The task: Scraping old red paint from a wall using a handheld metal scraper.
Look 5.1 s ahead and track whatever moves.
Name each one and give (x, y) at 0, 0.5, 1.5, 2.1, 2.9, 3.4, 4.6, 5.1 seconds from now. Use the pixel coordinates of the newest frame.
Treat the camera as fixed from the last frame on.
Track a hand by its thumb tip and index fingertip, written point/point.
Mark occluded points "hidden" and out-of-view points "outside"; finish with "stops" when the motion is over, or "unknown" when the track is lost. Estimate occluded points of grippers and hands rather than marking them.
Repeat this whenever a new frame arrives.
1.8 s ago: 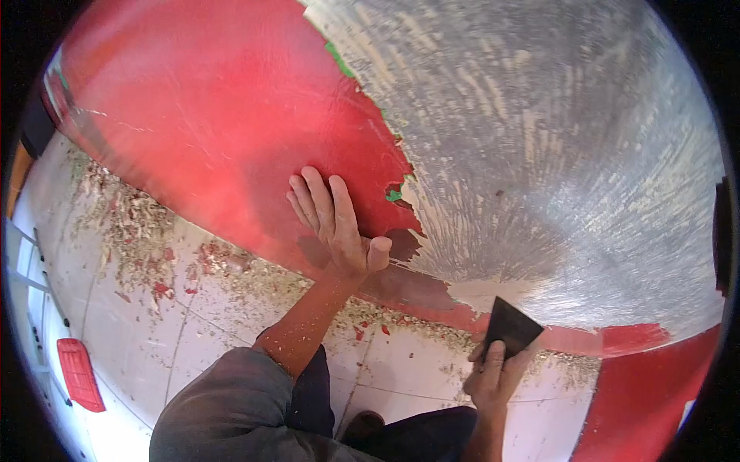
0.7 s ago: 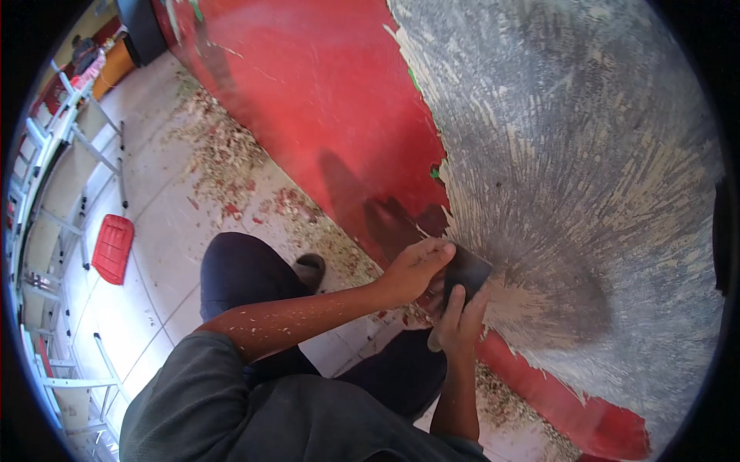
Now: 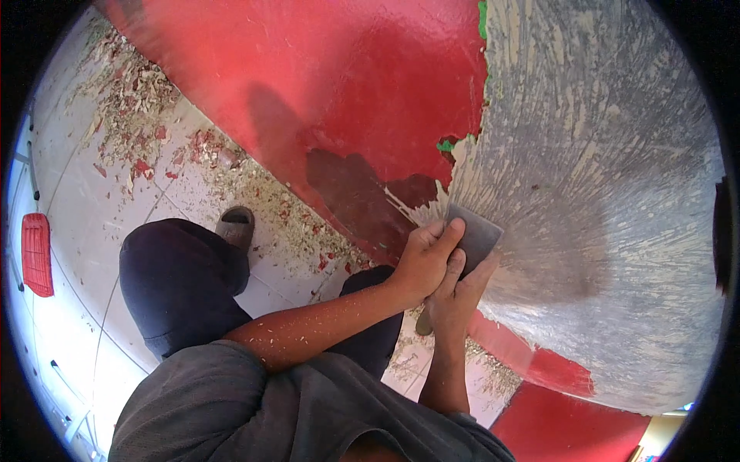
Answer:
metal paint scraper: (471, 239) (470, 231) (478, 219) (485, 245) (468, 203) (464, 176) (448, 161) (481, 250)
left hand: (456, 220)/(467, 232) (453, 207)/(470, 225) (463, 188)/(469, 216) (468, 217)/(473, 246) (447, 195)/(469, 208) (440, 166)/(464, 188) (415, 153)/(431, 177) (463, 227)/(477, 249)
right hand: (460, 248)/(483, 234) (459, 249)/(485, 231) (466, 222)/(486, 210) (473, 248)/(493, 234) (455, 222)/(490, 205) (450, 198)/(476, 187) (432, 176)/(453, 165) (469, 255)/(486, 250)

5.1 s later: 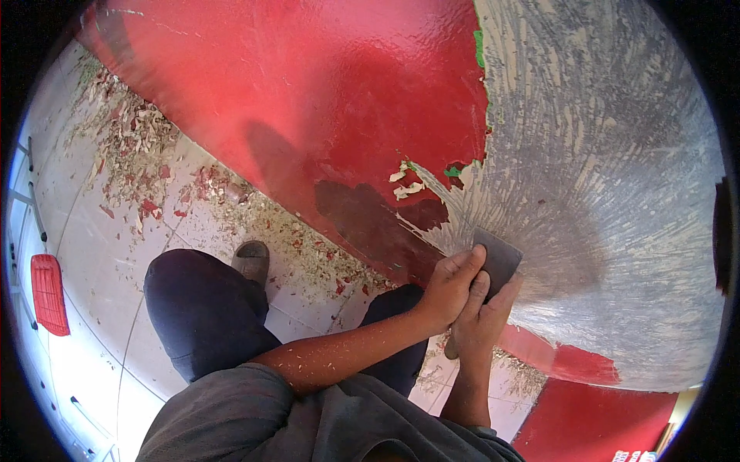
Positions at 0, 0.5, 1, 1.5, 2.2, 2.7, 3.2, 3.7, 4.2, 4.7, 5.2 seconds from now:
metal paint scraper: (495, 263) (481, 253) (464, 228) (473, 233) (464, 217) (479, 238) (456, 190) (379, 186) (313, 262) (326, 263) (321, 267)
left hand: (475, 244)/(491, 263) (456, 233)/(469, 245) (451, 216)/(474, 233) (460, 221)/(475, 235) (441, 209)/(463, 218) (456, 214)/(480, 226) (438, 191)/(459, 208) (357, 174)/(384, 185) (378, 172)/(340, 153) (319, 121)/(307, 123) (395, 167)/(378, 173)
right hand: (484, 270)/(499, 262) (468, 254)/(483, 241) (455, 245)/(476, 229) (467, 244)/(488, 227) (458, 231)/(478, 221) (460, 245)/(484, 225) (458, 218)/(478, 201) (388, 210)/(401, 190) (312, 274)/(322, 248) (325, 274)/(337, 249) (321, 282)/(331, 258)

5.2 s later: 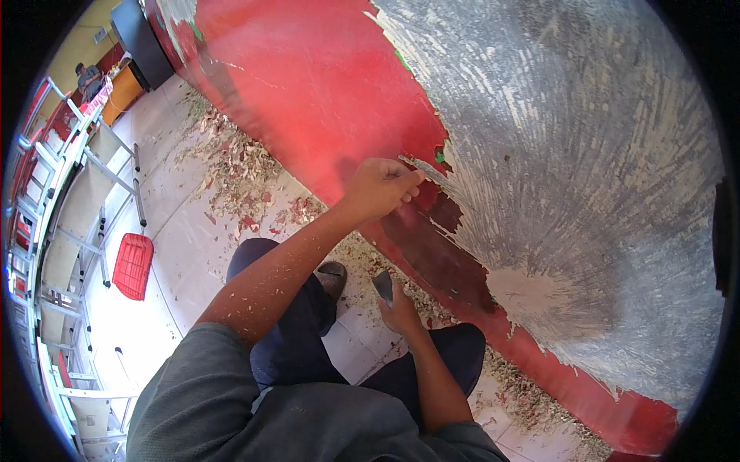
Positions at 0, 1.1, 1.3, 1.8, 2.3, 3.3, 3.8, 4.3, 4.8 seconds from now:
metal paint scraper: (384, 288) (398, 291) (399, 290) (400, 289) (396, 288) (379, 287) (366, 298) (405, 287) (509, 247)
left hand: (423, 179)/(415, 188) (426, 178)/(422, 187) (414, 182)/(407, 192) (376, 196)/(363, 190) (415, 176)/(405, 178) (382, 204)/(375, 197) (438, 218)/(465, 180) (414, 151)/(367, 109) (406, 166)/(379, 139)
right hand: (381, 300)/(395, 282) (394, 302)/(410, 283) (396, 301)/(413, 281) (395, 302)/(413, 280) (393, 300)/(409, 278) (377, 300)/(391, 277) (365, 305)/(369, 287) (402, 300)/(410, 291) (496, 263)/(500, 262)

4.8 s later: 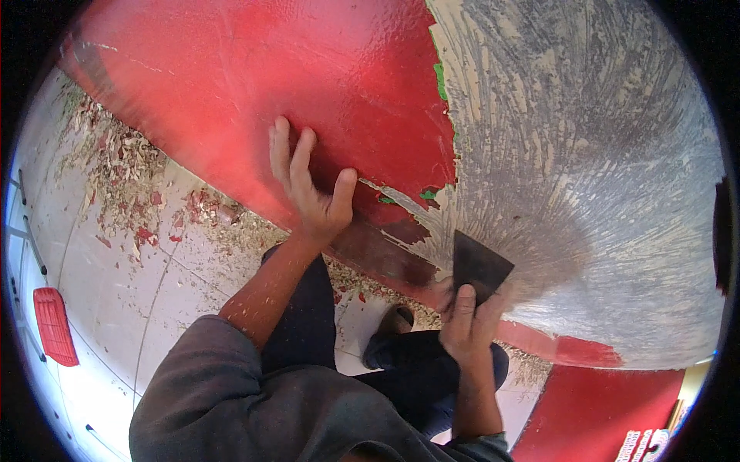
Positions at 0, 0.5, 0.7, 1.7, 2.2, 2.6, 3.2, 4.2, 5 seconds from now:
metal paint scraper: (476, 268) (455, 258) (451, 255) (451, 259) (455, 259) (453, 252) (433, 255) (460, 266) (470, 260)
left hand: (353, 180)/(315, 143) (439, 246)/(452, 256) (436, 252)/(440, 271) (434, 248)/(436, 267) (438, 245)/(436, 270) (436, 241)/(439, 263) (429, 243)/(420, 268) (451, 241)/(445, 271) (456, 246)/(447, 272)
right hand: (468, 288)/(465, 279) (438, 271)/(470, 254) (441, 270)/(469, 253) (436, 270)/(455, 251) (439, 267)/(461, 244) (436, 268)/(459, 244) (427, 267)/(454, 248) (447, 270)/(473, 248) (451, 271)/(473, 253)

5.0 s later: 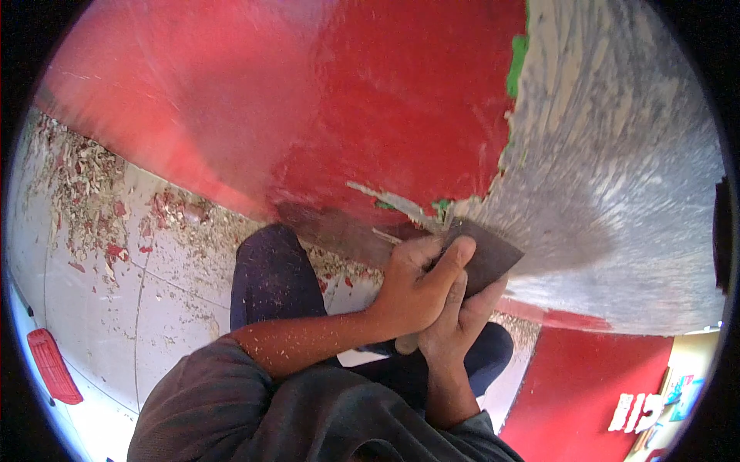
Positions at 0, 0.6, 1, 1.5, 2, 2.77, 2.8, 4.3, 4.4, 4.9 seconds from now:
metal paint scraper: (480, 258) (477, 254) (489, 254) (471, 266) (479, 268) (494, 258) (500, 252) (441, 218) (448, 251) (499, 230)
left hand: (466, 245)/(453, 271) (462, 237)/(449, 268) (469, 237)/(452, 270) (468, 245)/(455, 275) (472, 245)/(457, 277) (484, 227)/(465, 270) (485, 226)/(467, 270) (422, 202)/(433, 238) (434, 225)/(438, 259) (489, 220)/(473, 258)
right hand: (460, 272)/(481, 247) (457, 270)/(485, 241) (465, 268)/(491, 242) (459, 277)/(486, 250) (469, 278)/(495, 247) (479, 267)/(518, 239) (478, 268)/(514, 237) (425, 252)/(467, 219) (432, 269)/(469, 236) (485, 258)/(518, 228)

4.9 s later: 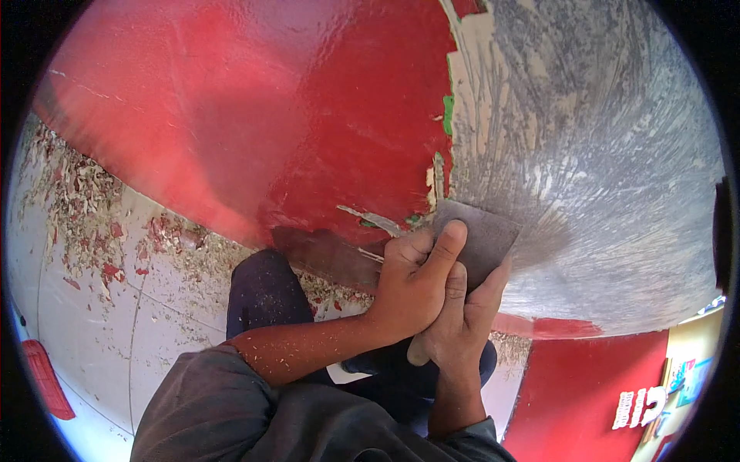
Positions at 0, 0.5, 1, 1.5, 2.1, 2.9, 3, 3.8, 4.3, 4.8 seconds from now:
metal paint scraper: (473, 244) (483, 235) (489, 228) (490, 232) (494, 247) (488, 236) (497, 207) (471, 197) (380, 297) (349, 300)
left hand: (462, 234)/(452, 269) (466, 229)/(460, 266) (465, 205)/(474, 245) (475, 219)/(472, 257) (482, 225)/(469, 269) (472, 196)/(487, 234) (474, 189)/(489, 228) (448, 154)/(451, 214) (299, 155)/(308, 172) (421, 139)/(386, 153)
right hand: (462, 267)/(492, 242) (468, 267)/(501, 236) (468, 258)/(500, 229) (474, 262)/(509, 235) (475, 266)/(511, 241) (473, 246)/(517, 217) (472, 242)/(513, 219) (449, 215)/(483, 181) (382, 319)/(393, 281) (365, 325)/(364, 295)

